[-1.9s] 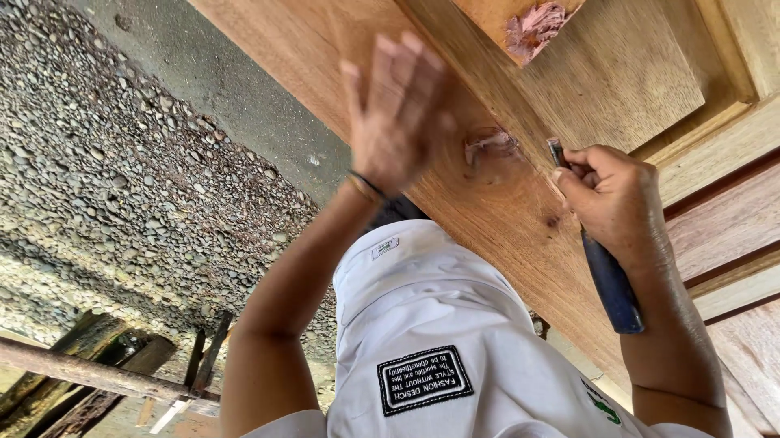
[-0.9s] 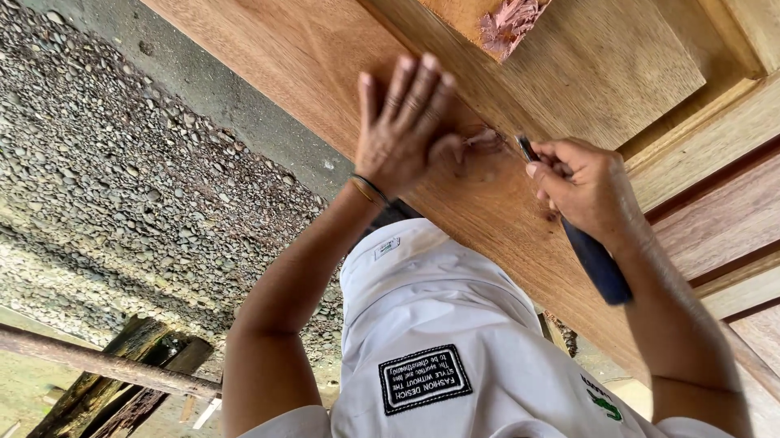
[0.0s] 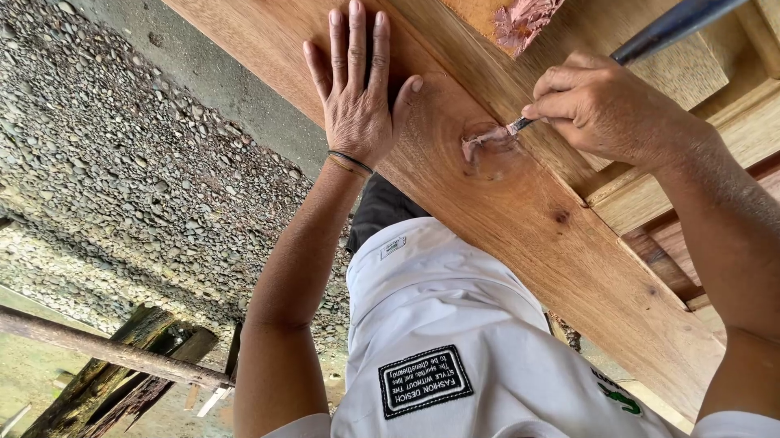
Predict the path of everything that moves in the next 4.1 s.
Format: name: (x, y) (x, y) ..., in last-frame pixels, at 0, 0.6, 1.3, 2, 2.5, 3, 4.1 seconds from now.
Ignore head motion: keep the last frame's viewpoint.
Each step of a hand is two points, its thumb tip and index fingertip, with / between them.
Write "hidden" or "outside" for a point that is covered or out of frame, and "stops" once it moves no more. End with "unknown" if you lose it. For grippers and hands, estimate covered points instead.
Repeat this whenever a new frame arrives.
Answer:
chisel with dark blue handle: (618, 58) (604, 50) (601, 44) (618, 68) (633, 93) (682, 158) (705, 164)
left hand: (420, 77)/(380, 20) (421, 76)/(381, 18) (421, 75)/(381, 18) (420, 77)/(380, 20) (420, 78)/(380, 19) (479, 130)/(500, 124) (499, 118)/(501, 110)
right hand: (538, 115)/(521, 116) (532, 107)/(518, 113) (546, 104)/(518, 113) (559, 119)/(546, 130) (546, 138)/(553, 135) (591, 143)/(580, 123) (612, 146)/(599, 127)

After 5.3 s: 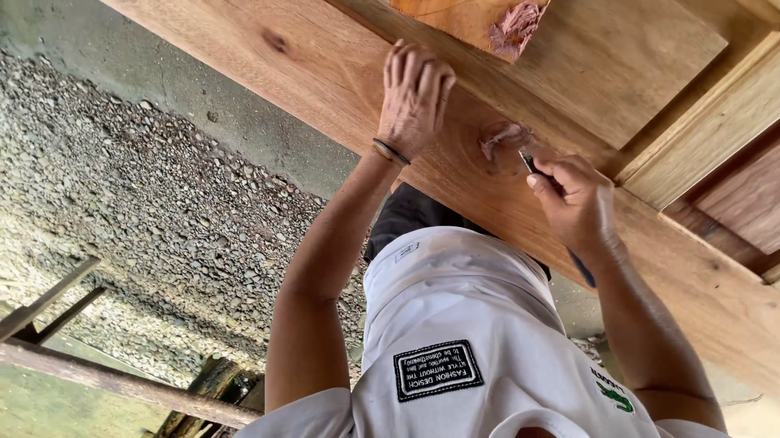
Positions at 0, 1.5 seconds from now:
chisel with dark blue handle: (561, 220) (561, 142)
left hand: (452, 77)/(447, 71) outside
right hand: (531, 176)/(536, 163) (525, 75)/(530, 61)

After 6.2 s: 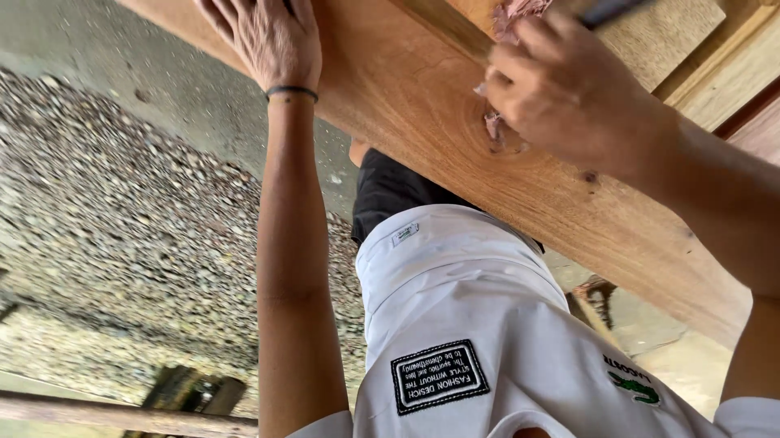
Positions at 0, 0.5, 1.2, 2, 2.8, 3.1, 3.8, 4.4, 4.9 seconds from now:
chisel with dark blue handle: (583, 22) (500, 221) (468, 189) (445, 201) (465, 200) (462, 202) (542, 218) (624, 230) (602, 169)
right hand: (519, 81)/(507, 77) (498, 154)/(499, 153) (498, 126)/(498, 126) (475, 140)/(475, 140) (491, 138)/(479, 139) (486, 146)/(472, 152) (557, 173)/(560, 169) (619, 185)/(625, 182) (544, 164)/(542, 144)

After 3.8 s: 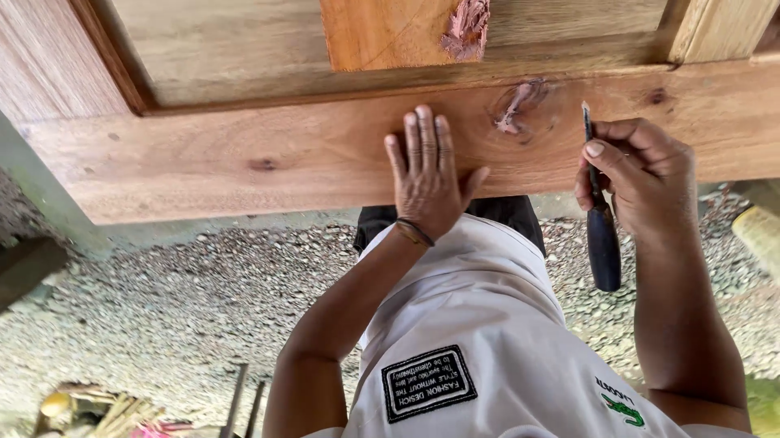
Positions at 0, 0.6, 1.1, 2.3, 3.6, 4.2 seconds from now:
chisel with dark blue handle: (597, 201) (716, 157) (646, 107) (618, 73) (604, 29) (614, 45)
left hand: (490, 169)/(441, 119) (551, 167)/(502, 134) (576, 183)/(556, 148) (563, 189)/(531, 162) stops
right hand: (589, 148)/(590, 142) (681, 111)/(686, 104) (575, 135)/(560, 117) (536, 114)/(520, 117) (538, 95)/(528, 98) (544, 107)/(523, 111)

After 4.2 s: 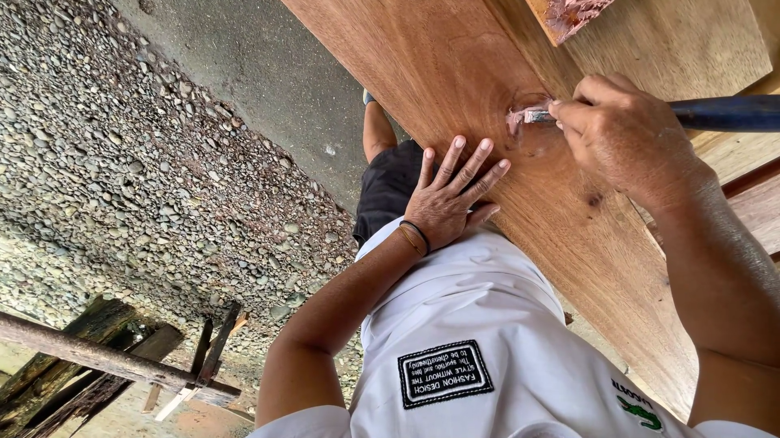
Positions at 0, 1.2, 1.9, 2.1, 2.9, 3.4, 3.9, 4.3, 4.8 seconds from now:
chisel with dark blue handle: (658, 114) (635, 194) (689, 220) (682, 221) (664, 216) stops
left hand: (500, 209)/(505, 165) (500, 209)/(505, 165) (500, 128)/(496, 58) (525, 193)/(537, 129) (529, 110)/(485, 27) (525, 107)/(486, 28) (526, 114)/(488, 31) (528, 116)/(488, 30) (528, 117)/(489, 37)
right hand: (567, 122)/(553, 111) (556, 151)/(561, 156) (621, 164)/(624, 152) (618, 167)/(622, 155) (604, 165)/(604, 149) stops

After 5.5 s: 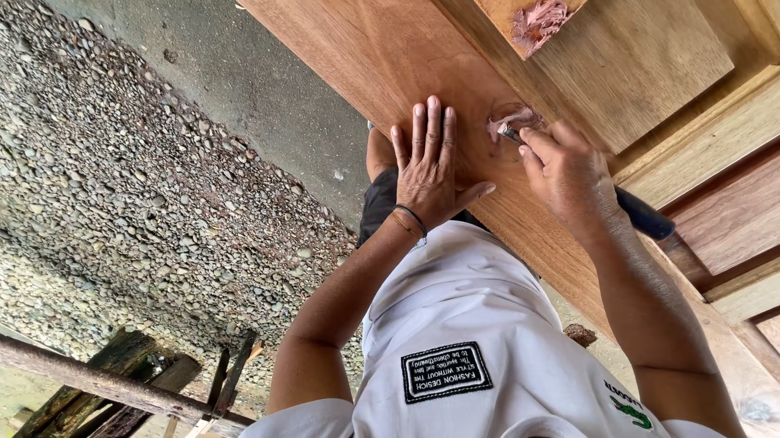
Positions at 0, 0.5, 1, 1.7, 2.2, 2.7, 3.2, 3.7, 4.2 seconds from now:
chisel with dark blue handle: (586, 181) (538, 206) (530, 213) (535, 214) (538, 213) (577, 221) (615, 231) (611, 233) (605, 233)
left hand: (494, 189)/(452, 111) (493, 189)/(452, 111) (492, 188)/(450, 111) (492, 189)/(450, 111) (493, 187)/(450, 112) (524, 206)/(517, 139) (455, 90)/(415, 26) (501, 187)/(500, 129) (499, 120)/(450, 49)
right hand: (526, 152)/(520, 135) (509, 156)/(515, 141) (505, 157)/(510, 147) (507, 156)/(514, 145) (508, 156)/(515, 147) (551, 159)/(556, 151) (610, 164)/(617, 157) (609, 168)/(616, 162) (600, 170)/(607, 162)

